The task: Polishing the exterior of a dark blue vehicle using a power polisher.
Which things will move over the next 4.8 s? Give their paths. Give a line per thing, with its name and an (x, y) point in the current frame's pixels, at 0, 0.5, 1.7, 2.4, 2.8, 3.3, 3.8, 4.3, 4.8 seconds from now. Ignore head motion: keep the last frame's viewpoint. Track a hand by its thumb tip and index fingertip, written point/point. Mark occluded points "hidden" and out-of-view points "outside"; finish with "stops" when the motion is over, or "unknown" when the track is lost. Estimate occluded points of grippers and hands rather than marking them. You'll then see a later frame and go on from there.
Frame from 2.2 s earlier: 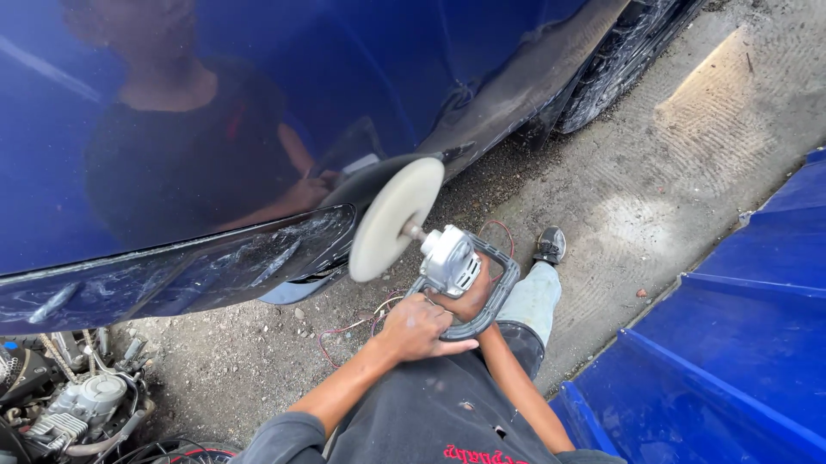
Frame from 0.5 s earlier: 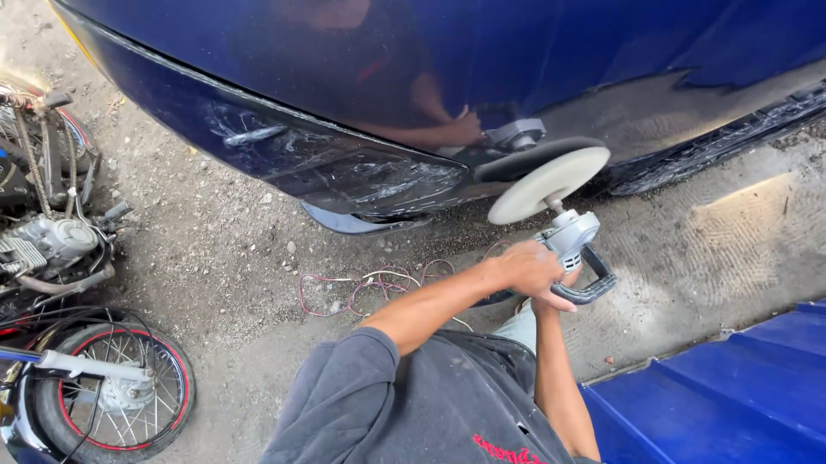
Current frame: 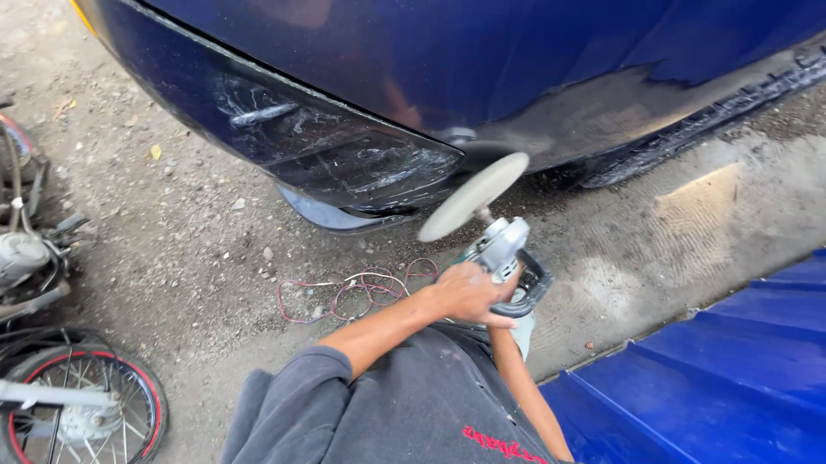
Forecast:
power polisher with white pad: (499, 246) (496, 259) (504, 267) (496, 269) (516, 254) (543, 248) (567, 243) (552, 242) (540, 251)
left hand: (513, 331)/(511, 272) (502, 350)/(467, 319) (518, 356)/(482, 327) (524, 334)/(523, 280) (536, 319)/(504, 297) (557, 310)/(527, 293) (584, 310)/(551, 289) (576, 309)/(574, 272) (551, 322)/(539, 297)
right hand: (518, 261)/(507, 247) (462, 283)/(511, 257) (469, 293)/(513, 268) (481, 286)/(499, 275) (500, 275)/(521, 261) (537, 268)/(547, 256) (550, 258)/(574, 248) (544, 257)/(554, 247) (505, 265)/(553, 256)

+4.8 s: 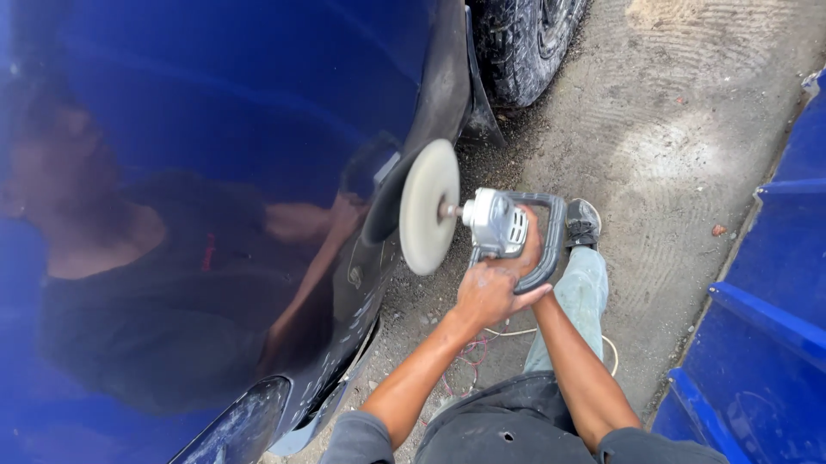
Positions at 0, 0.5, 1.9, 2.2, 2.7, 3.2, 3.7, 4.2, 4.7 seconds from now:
power polisher with white pad: (490, 220) (486, 212) (484, 164) (479, 191) (464, 256) (498, 206) (465, 254) (433, 295) (461, 218)
left hand: (548, 291)/(523, 269) (537, 293)/(506, 274) (531, 240)/(492, 232) (527, 262)/(491, 249) (518, 333)/(474, 315) (555, 263)/(510, 253) (514, 324)/(477, 316) (487, 357)/(457, 347) (525, 262)/(497, 254)
right hand: (483, 254)/(514, 205) (473, 245)/(513, 201) (484, 222)/(501, 197) (469, 246)/(497, 220) (454, 318)/(480, 287) (478, 275)/(499, 242) (466, 311)/(470, 292) (446, 338)/(452, 312) (452, 279)/(455, 260)

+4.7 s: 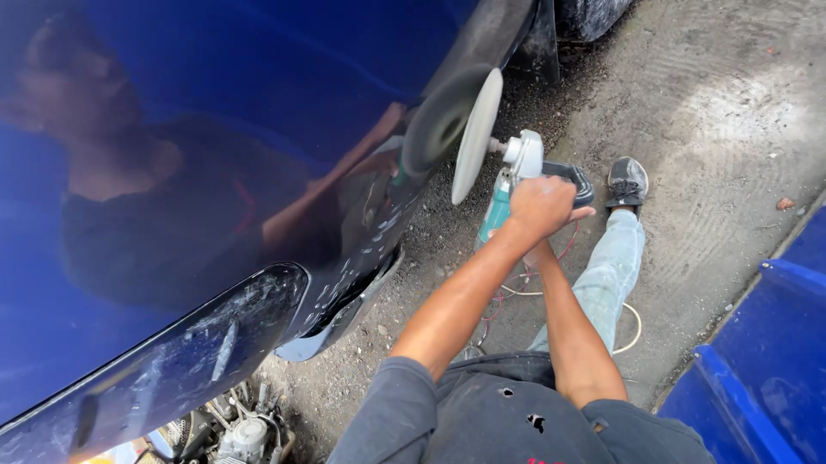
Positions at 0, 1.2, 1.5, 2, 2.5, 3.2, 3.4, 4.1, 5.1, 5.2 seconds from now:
power polisher with white pad: (521, 159) (514, 173) (532, 146) (540, 125) (523, 168) (533, 186) (558, 166) (521, 235) (557, 212) (548, 225)
left hand: (595, 213)/(560, 203) (588, 215)/(555, 211) (606, 183)/(582, 178) (616, 160)/(583, 157) (591, 220)/(552, 215) (594, 243)/(553, 235) (615, 238)/(567, 225) (572, 316)/(538, 300) (624, 287)/(602, 276) (615, 296)/(594, 285)
right hand: (500, 229)/(506, 209) (504, 235)/(507, 217) (522, 201)/(525, 183) (531, 180)/(533, 163) (505, 226)/(510, 208) (515, 249)/(518, 231) (532, 231)/(539, 213) (524, 272)/(527, 252) (526, 279)/(562, 249) (519, 290)/(555, 265)

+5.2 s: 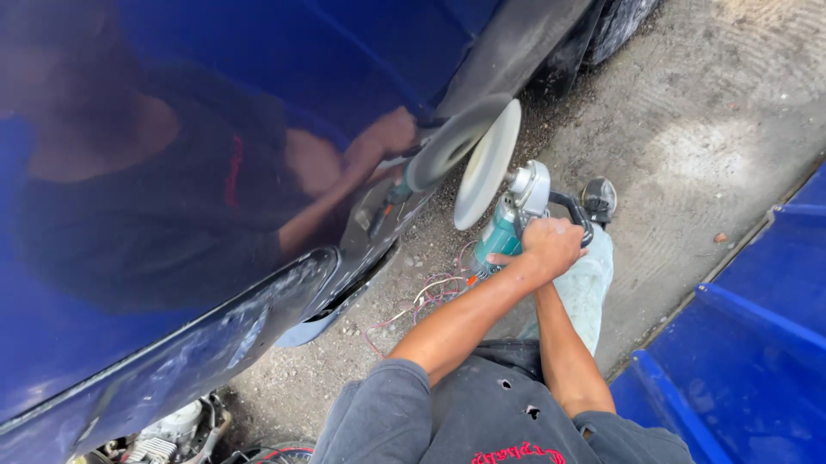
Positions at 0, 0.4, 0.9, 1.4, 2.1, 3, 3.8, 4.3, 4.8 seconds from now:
power polisher with white pad: (529, 191) (495, 229) (490, 225) (457, 250) (477, 224) (456, 238) (460, 224) (417, 253) (479, 222)
left hand: (587, 254)/(568, 245) (551, 287)/(534, 276) (534, 311)/(510, 295) (503, 345)/(472, 332) (520, 266)/(516, 262) (500, 328)/(472, 313) (495, 294)/(481, 279) (459, 350)/(427, 339) (516, 299)/(485, 285)
right hand: (492, 255)/(527, 234) (464, 284)/(502, 246) (439, 287)/(481, 254) (417, 315)/(439, 291) (437, 284)/(447, 265) (406, 306)/(422, 291) (417, 289)/(427, 271) (422, 294)/(436, 282) (475, 275)/(481, 258)

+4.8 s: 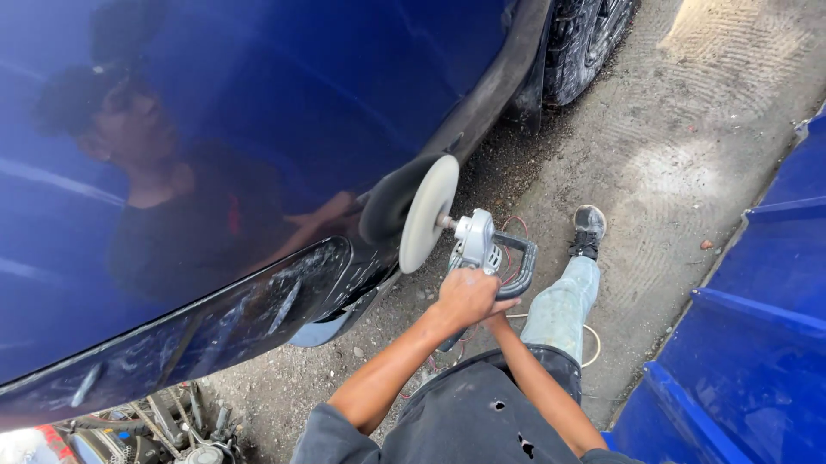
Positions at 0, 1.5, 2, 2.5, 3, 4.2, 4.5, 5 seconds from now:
power polisher with white pad: (475, 238) (472, 271) (419, 321) (437, 331) (442, 321) (413, 308) (419, 300) (379, 327)
left hand: (519, 304)/(487, 294) (500, 397)/(483, 385) (485, 387)/(475, 374) (486, 373)/(492, 365) (485, 367)/(479, 361) (452, 323)/(449, 325) (454, 324)/(450, 326) (403, 335)/(408, 339)
right hand: (474, 295)/(478, 277) (530, 302)/(504, 253) (477, 307)/(452, 279) (482, 312)/(452, 290) (509, 316)/(457, 283) (447, 310)/(406, 288) (457, 300)/(420, 273) (408, 315)/(368, 306)

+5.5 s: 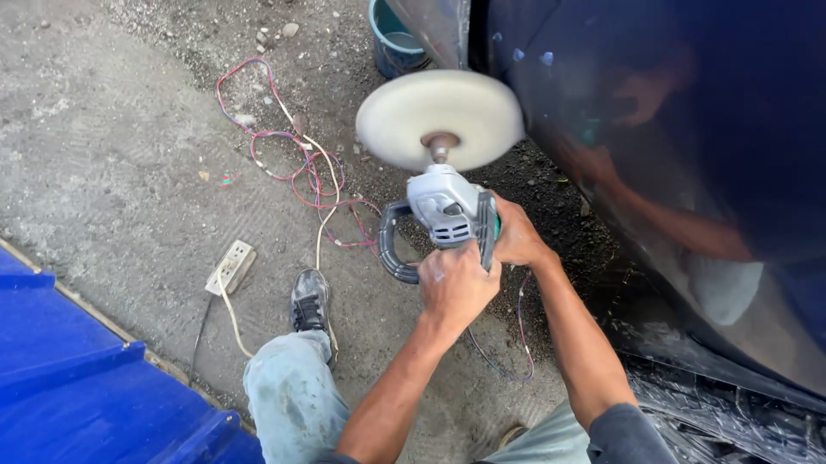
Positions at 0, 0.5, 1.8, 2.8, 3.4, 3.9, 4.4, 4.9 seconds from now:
power polisher with white pad: (445, 205) (463, 195) (512, 220) (554, 294) (536, 319) (539, 324) (553, 335) (537, 327)
left hand: (493, 257)/(477, 262) (499, 262)/(482, 263) (562, 279)/(544, 282) (603, 364)/(579, 361) (593, 385)/(571, 379) (590, 384)/(572, 384) (592, 402)/(573, 402) (575, 388)/(554, 380)
right hand: (469, 251)/(470, 191) (477, 247)/(491, 182) (531, 271)/(536, 205) (568, 349)/(577, 283) (560, 368)/(561, 304) (566, 372)/(563, 307) (569, 388)/(580, 330) (556, 399)/(562, 329)

